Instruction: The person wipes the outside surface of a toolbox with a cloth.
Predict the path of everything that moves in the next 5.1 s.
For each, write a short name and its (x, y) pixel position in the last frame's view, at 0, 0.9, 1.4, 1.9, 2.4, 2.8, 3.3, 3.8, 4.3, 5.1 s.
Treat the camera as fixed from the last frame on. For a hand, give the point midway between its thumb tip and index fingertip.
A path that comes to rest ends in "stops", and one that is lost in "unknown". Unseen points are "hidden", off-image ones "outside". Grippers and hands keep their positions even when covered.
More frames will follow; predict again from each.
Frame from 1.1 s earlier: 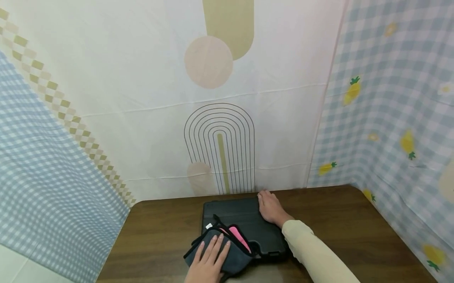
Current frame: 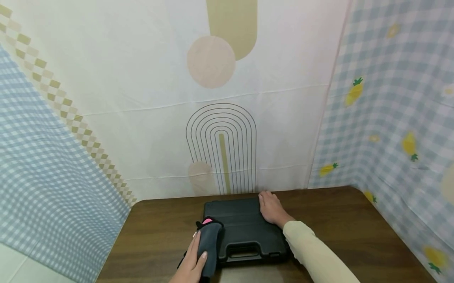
gray and pink cleaning cloth: (206, 248) (214, 203) (215, 203) (220, 202) (233, 202) (232, 203) (233, 214) (236, 240) (238, 243) (208, 250)
left hand: (207, 238) (213, 198) (216, 198) (226, 197) (240, 197) (240, 198) (243, 211) (249, 250) (250, 255) (214, 255)

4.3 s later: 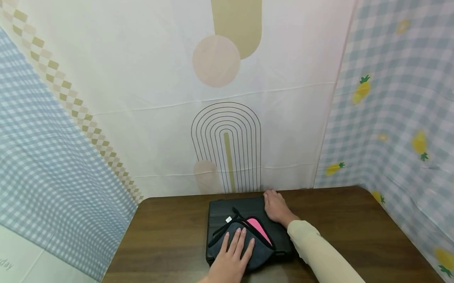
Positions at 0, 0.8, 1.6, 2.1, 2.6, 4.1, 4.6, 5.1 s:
gray and pink cleaning cloth: (243, 242) (213, 248) (211, 243) (214, 219) (218, 202) hidden (234, 213) (230, 239)
left hand: (255, 254) (219, 253) (212, 238) (213, 216) (216, 199) unknown

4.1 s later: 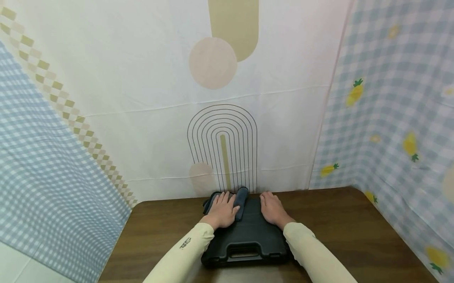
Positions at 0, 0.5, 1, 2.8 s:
gray and pink cleaning cloth: hidden (231, 215) (227, 241) (159, 238)

